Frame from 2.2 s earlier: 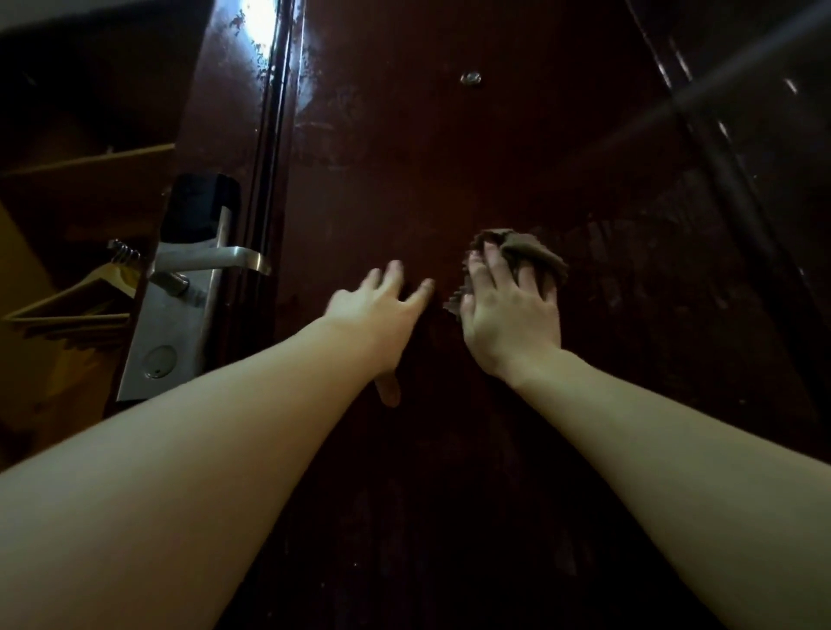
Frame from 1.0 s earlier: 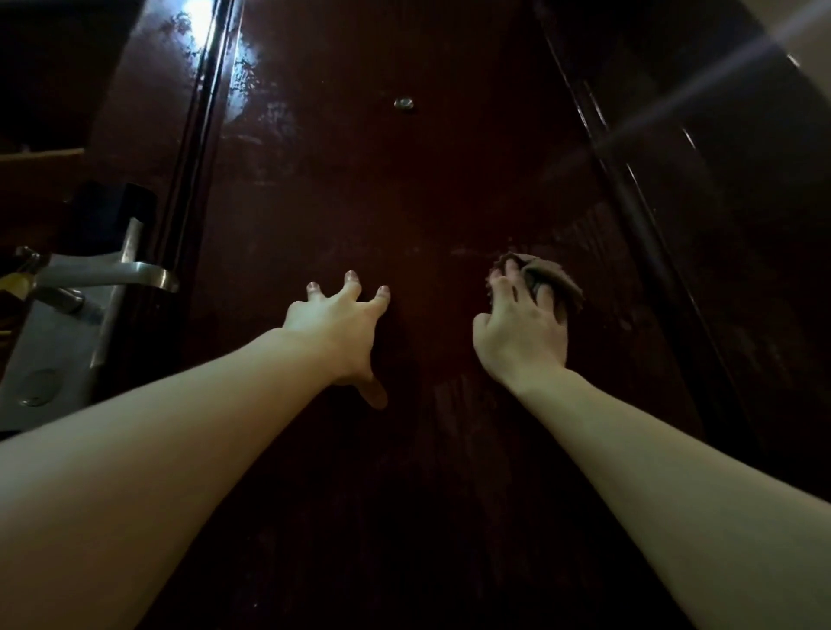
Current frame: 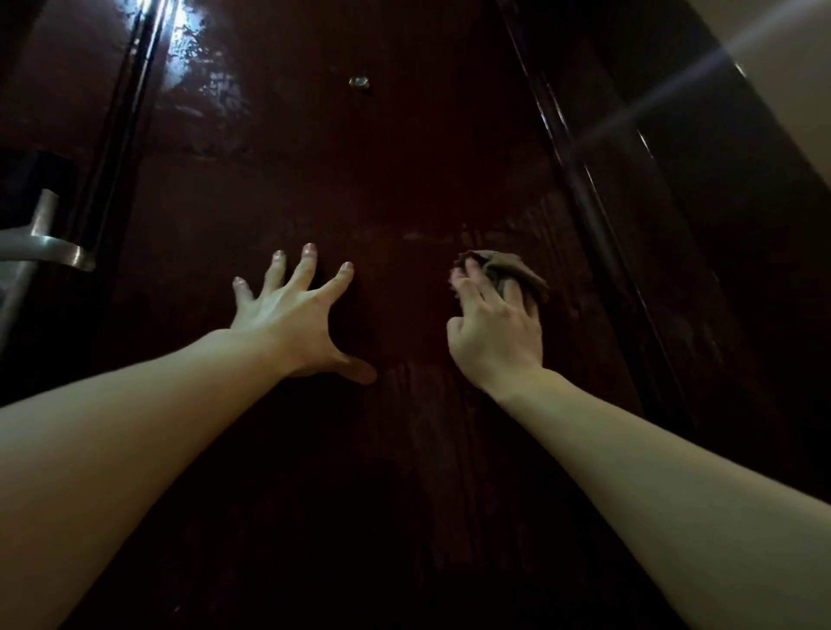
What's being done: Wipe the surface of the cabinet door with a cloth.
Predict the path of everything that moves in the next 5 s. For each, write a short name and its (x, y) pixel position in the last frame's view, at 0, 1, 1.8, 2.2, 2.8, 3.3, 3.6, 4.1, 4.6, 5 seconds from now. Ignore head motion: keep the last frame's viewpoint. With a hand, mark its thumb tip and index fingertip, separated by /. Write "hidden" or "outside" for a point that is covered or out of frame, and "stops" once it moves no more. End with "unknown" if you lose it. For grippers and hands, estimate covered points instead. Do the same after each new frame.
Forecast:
brown cleaning cloth: (500, 275) (516, 257) (546, 263) (499, 216) (573, 266) (583, 326) (639, 326) (649, 338) (517, 337) (538, 332)
left hand: (377, 378)/(350, 257) (434, 354)/(397, 235) (460, 334)/(406, 227) (471, 329)/(417, 223) (471, 329)/(419, 222) (499, 361)/(447, 252) (512, 366)/(457, 256) (589, 422)/(559, 310) (399, 416)/(358, 294) (369, 428)/(333, 303)
right hand: (457, 313)/(454, 266) (477, 291)/(471, 243) (501, 294)/(501, 247) (458, 244)/(451, 209) (530, 286)/(530, 248) (533, 361)/(526, 315) (593, 358)/(595, 309) (593, 360)/(606, 317) (464, 380)/(475, 322) (485, 365)/(496, 316)

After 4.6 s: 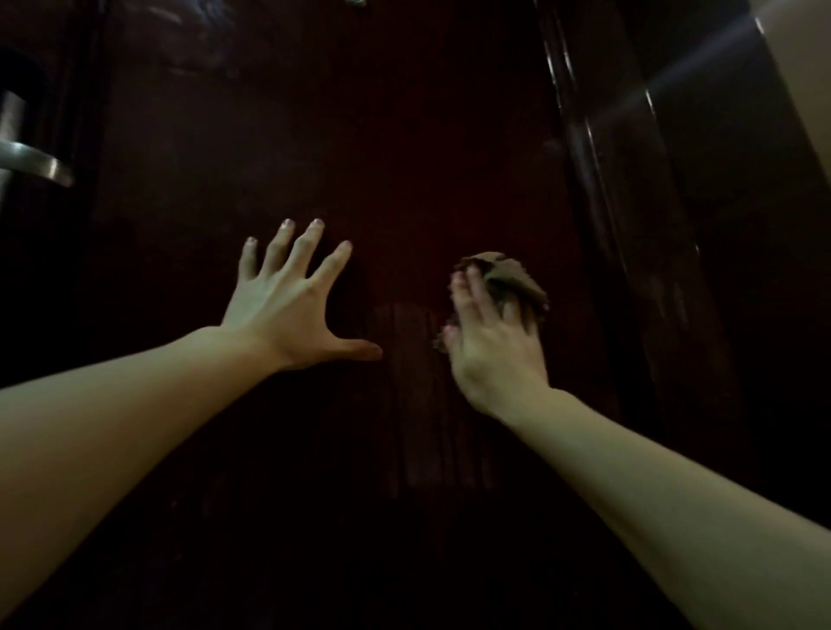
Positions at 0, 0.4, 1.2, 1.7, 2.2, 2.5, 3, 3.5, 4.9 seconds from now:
brown cleaning cloth: (500, 284) (520, 282) (294, 325) (251, 322) (168, 296) (92, 344) (55, 388) outside outside
left hand: (383, 350)/(347, 233) (354, 360)/(323, 240) (239, 385)/(217, 253) (87, 407)/(48, 258) outside outside outside outside outside
right hand: (446, 323)/(461, 268) (467, 310)/(482, 264) (246, 401)/(244, 335) (196, 408)/(217, 344) (103, 390)/(134, 328) (47, 447)/(75, 381) (22, 488)/(15, 426) outside outside

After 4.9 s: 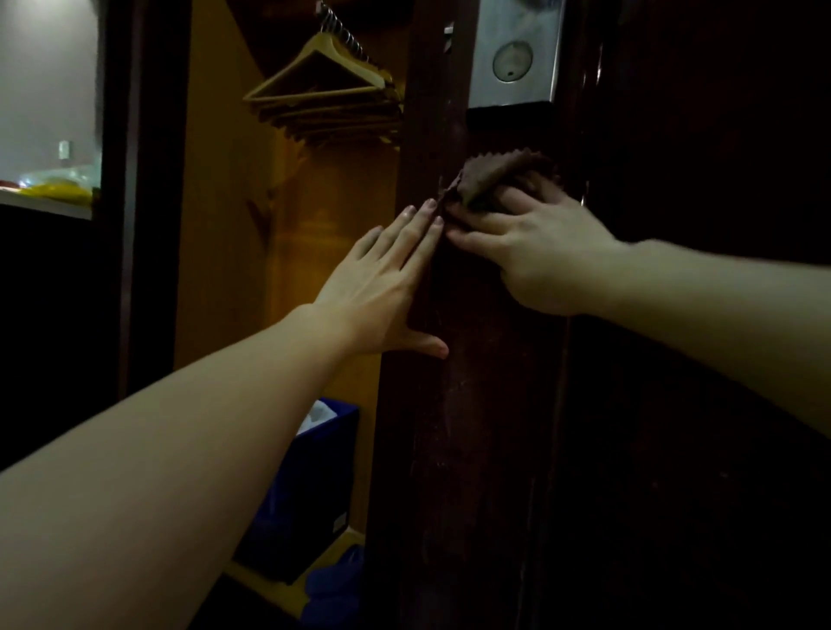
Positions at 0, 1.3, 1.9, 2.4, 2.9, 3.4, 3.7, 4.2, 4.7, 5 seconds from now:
brown cleaning cloth: (495, 179) (486, 329) (467, 410) (452, 458) (466, 523) (516, 472) (559, 339) (599, 252) (669, 250) (712, 332)
left hand: (451, 350)/(436, 215) (418, 448)/(444, 312) (413, 503)/(441, 371) (412, 556)/(439, 421) (424, 509)/(454, 405) (494, 416)/(498, 312) (495, 420)/(494, 303) (521, 383)/(530, 252) (566, 391)/(584, 224) (641, 397)/(669, 238)
right hand: (491, 258)/(442, 221) (480, 403)/(446, 356) (456, 488)/(435, 441) (467, 532)/(436, 491) (493, 603)/(458, 559) (564, 548)/(517, 502) (569, 429)/(527, 377) (578, 334)/(539, 271) (640, 341)/(596, 276) (713, 444)/(654, 375)

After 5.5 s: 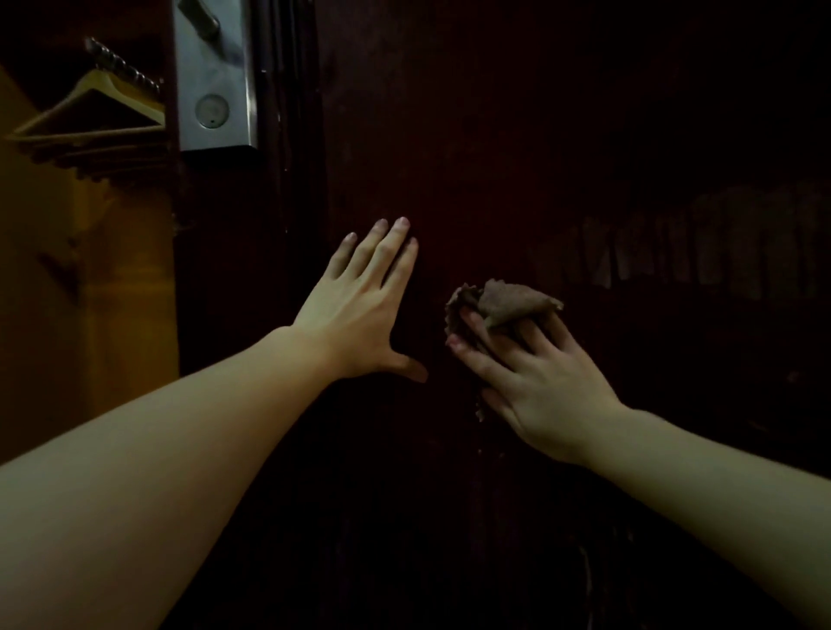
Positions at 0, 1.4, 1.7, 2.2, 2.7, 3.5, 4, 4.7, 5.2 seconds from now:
brown cleaning cloth: (503, 308) (693, 209) (710, 267) (790, 269) outside outside outside outside outside
left hand: (430, 374)/(413, 230) (598, 320)/(595, 183) (654, 302)/(649, 176) (676, 302)/(672, 173) (743, 285)/(733, 157) (802, 274)/(788, 142) (822, 273)/(808, 139) outside outside
right hand: (485, 391)/(462, 338) (623, 273)/(626, 218) (647, 347)/(637, 291) (705, 334)/(708, 277) (772, 291)/(791, 234) outside (821, 262)/(815, 203) outside outside

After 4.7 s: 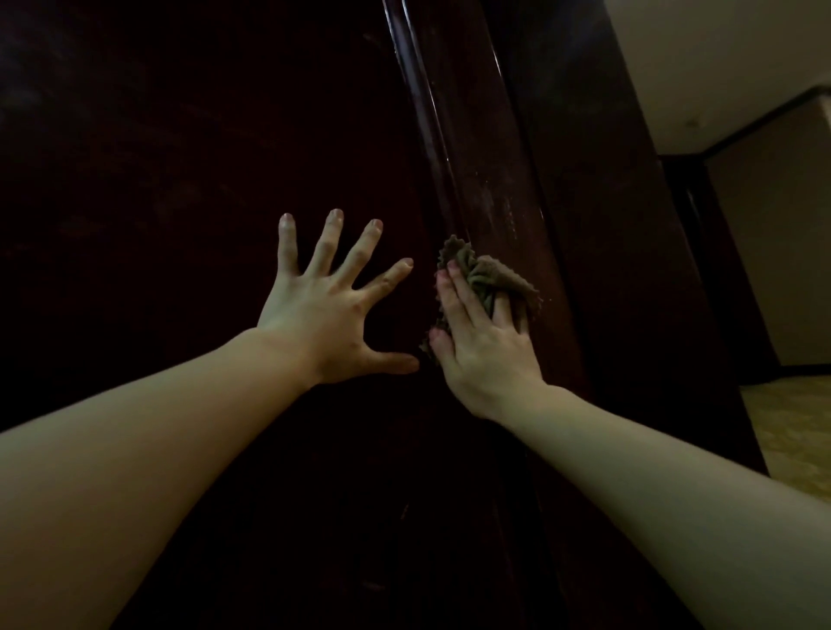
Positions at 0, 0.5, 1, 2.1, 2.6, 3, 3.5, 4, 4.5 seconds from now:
brown cleaning cloth: (487, 279) (504, 257) (502, 199) (529, 297) (534, 298) (510, 245) (465, 200) (484, 217) (526, 259)
left hand: (418, 359)/(410, 247) (443, 321)/(431, 216) (458, 301)/(442, 200) (462, 295)/(417, 187) (466, 294)/(425, 189) (453, 271)/(409, 185) (437, 260)/(397, 208) (441, 272)/(402, 210) (462, 310)/(435, 235)
right hand: (429, 326)/(441, 265) (447, 300)/(463, 239) (449, 232)/(461, 181) (479, 330)/(488, 276) (489, 330)/(495, 276) (473, 289)/(470, 244) (455, 257)/(429, 226) (468, 282)/(442, 244) (508, 333)/(489, 280)

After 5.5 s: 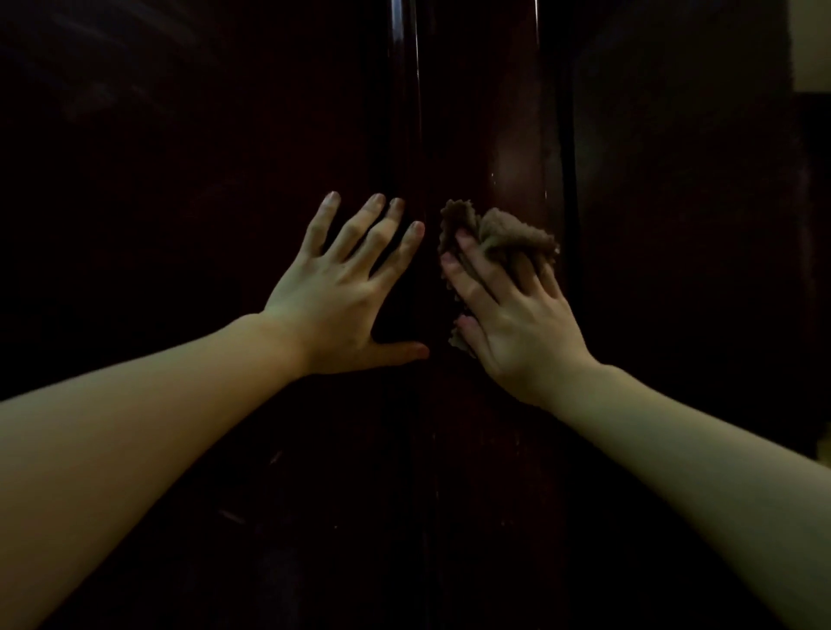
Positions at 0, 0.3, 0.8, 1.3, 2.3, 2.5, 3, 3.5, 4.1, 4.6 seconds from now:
brown cleaning cloth: (497, 236) (512, 356) (509, 366) (505, 332) (494, 431) (439, 376) (388, 401) (281, 427) (236, 468) (150, 552)
left hand: (428, 344)/(412, 219) (433, 389)/(426, 263) (439, 408)/(418, 289) (456, 464)/(416, 328) (332, 494)/(328, 364) (331, 498)/(328, 367) (324, 504)/(298, 380) (216, 543)/(180, 407) (130, 585)/(135, 414) (60, 618)/(77, 450)
right hand: (457, 314)/(449, 253) (480, 433)/(465, 370) (456, 436)/(465, 371) (442, 399)/(455, 333) (445, 508)/(436, 437) (383, 460)/(393, 382) (335, 501)/(346, 407) (271, 524)/(238, 473) (209, 572)/(196, 514) outside/(121, 608)

